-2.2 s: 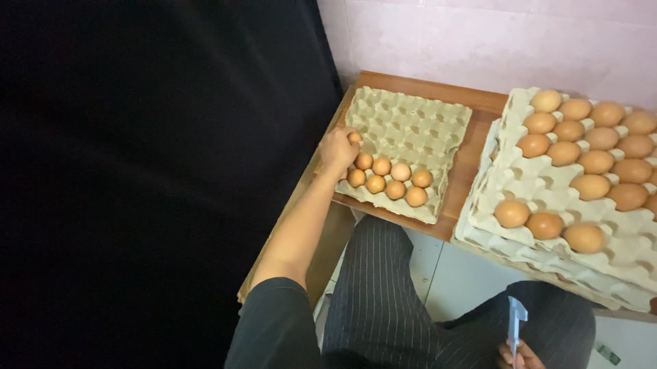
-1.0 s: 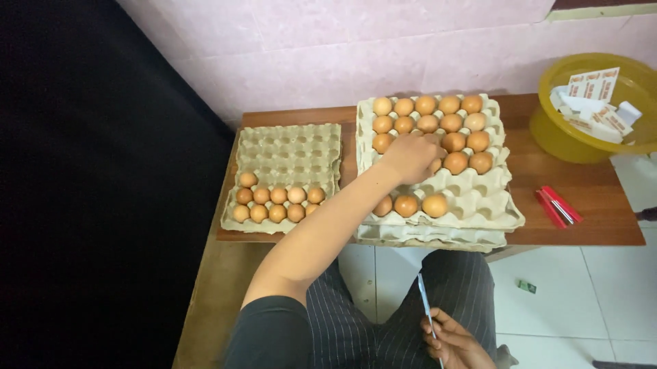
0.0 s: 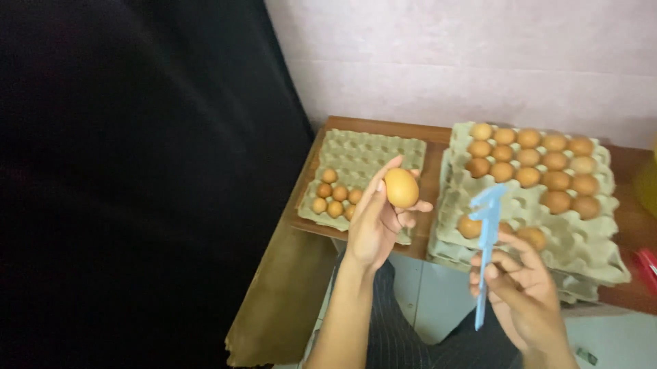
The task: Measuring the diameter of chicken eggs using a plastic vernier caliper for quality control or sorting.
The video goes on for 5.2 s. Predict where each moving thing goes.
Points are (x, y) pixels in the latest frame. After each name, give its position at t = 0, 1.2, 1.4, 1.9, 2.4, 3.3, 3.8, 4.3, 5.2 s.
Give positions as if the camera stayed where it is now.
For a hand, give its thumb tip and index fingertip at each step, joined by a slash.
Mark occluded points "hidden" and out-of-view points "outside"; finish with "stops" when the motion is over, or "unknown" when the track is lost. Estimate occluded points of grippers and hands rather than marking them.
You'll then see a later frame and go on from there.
light brown egg: (400, 188) (398, 203) (398, 200) (399, 199) (401, 197) (399, 198) (432, 201) (450, 209) (444, 207)
light blue plastic vernier caliper: (487, 246) (428, 210) (429, 209) (434, 210) (434, 208) (432, 207) (478, 201) (517, 208) (513, 207)
left hand: (383, 183)/(400, 159) (388, 222)/(394, 178) (392, 219)/(395, 175) (395, 214)/(400, 175) (399, 210)/(402, 170) (389, 209)/(389, 170) (425, 216)/(419, 173) (447, 241)/(438, 176) (438, 236)/(431, 180)
right hand: (490, 271)/(495, 235) (437, 258)/(447, 240) (440, 259)/(450, 238) (447, 261)/(455, 252) (446, 260)/(452, 248) (450, 256)/(456, 248) (523, 248)/(523, 226) (581, 240)/(579, 218) (573, 238)/(566, 219)

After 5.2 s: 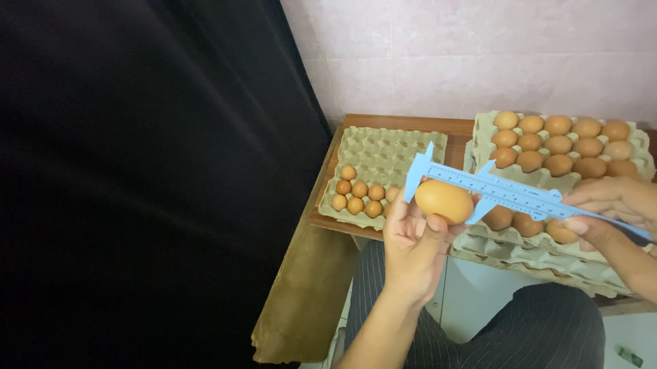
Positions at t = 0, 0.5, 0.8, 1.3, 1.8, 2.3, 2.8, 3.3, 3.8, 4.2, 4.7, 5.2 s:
light brown egg: (443, 201) (435, 203) (435, 204) (436, 205) (433, 205) (434, 207) (437, 208) (434, 205) (436, 204) (420, 203) (412, 203) (415, 209)
light blue plastic vernier caliper: (510, 194) (499, 196) (499, 196) (500, 198) (498, 198) (499, 200) (501, 202) (516, 192) (534, 175) (501, 192) (485, 204) (486, 202)
left hand: (437, 222)/(428, 171) (429, 221)/(423, 182) (430, 222)/(424, 180) (429, 221)/(423, 182) (427, 221)/(420, 180) (428, 223)/(421, 181) (432, 223)/(423, 181) (430, 213)/(417, 180) (436, 221)/(430, 175) (414, 219)/(413, 171) (405, 217)/(411, 175) (424, 238)/(415, 186)
right hand: (570, 218)/(562, 200) (560, 215)/(552, 198) (557, 217)/(550, 199) (556, 220)/(548, 200) (555, 221)/(546, 199) (555, 222)/(546, 202) (558, 224)/(548, 205) (578, 219)/(568, 203) (594, 210)/(583, 192) (555, 219)/(553, 199) (537, 227)/(523, 212) (543, 220)/(529, 203)

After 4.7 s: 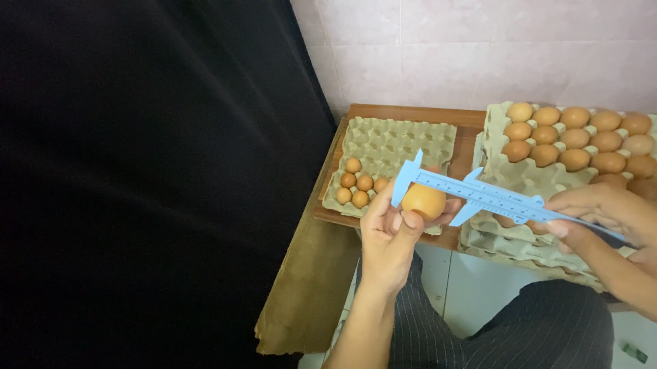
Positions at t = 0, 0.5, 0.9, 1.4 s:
light brown egg: (423, 199) (426, 206) (423, 206) (447, 214)
light blue plastic vernier caliper: (498, 200) (499, 197) (496, 196) (519, 200)
left hand: (416, 215)/(422, 170) (436, 236)/(426, 181) (439, 239)/(422, 174) (461, 254)/(444, 190)
right hand: (553, 225)/(538, 209) (560, 217)/(544, 199) (558, 216)/(530, 193) (592, 217)/(566, 197)

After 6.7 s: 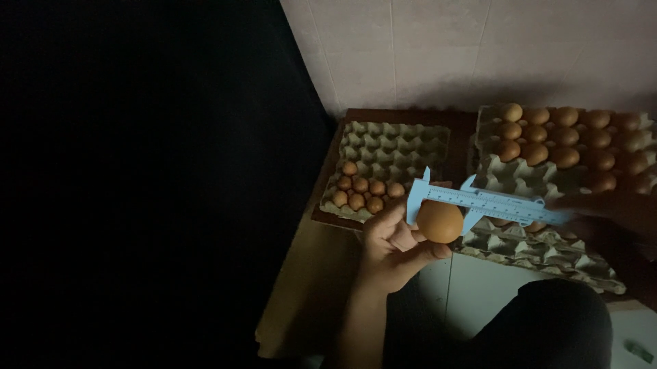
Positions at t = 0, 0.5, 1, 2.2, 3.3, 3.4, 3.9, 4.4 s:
left hand: (444, 254)/(431, 190) (449, 253)/(439, 189) (451, 252)/(443, 197) (428, 231)/(435, 197) (439, 228)/(441, 197) stops

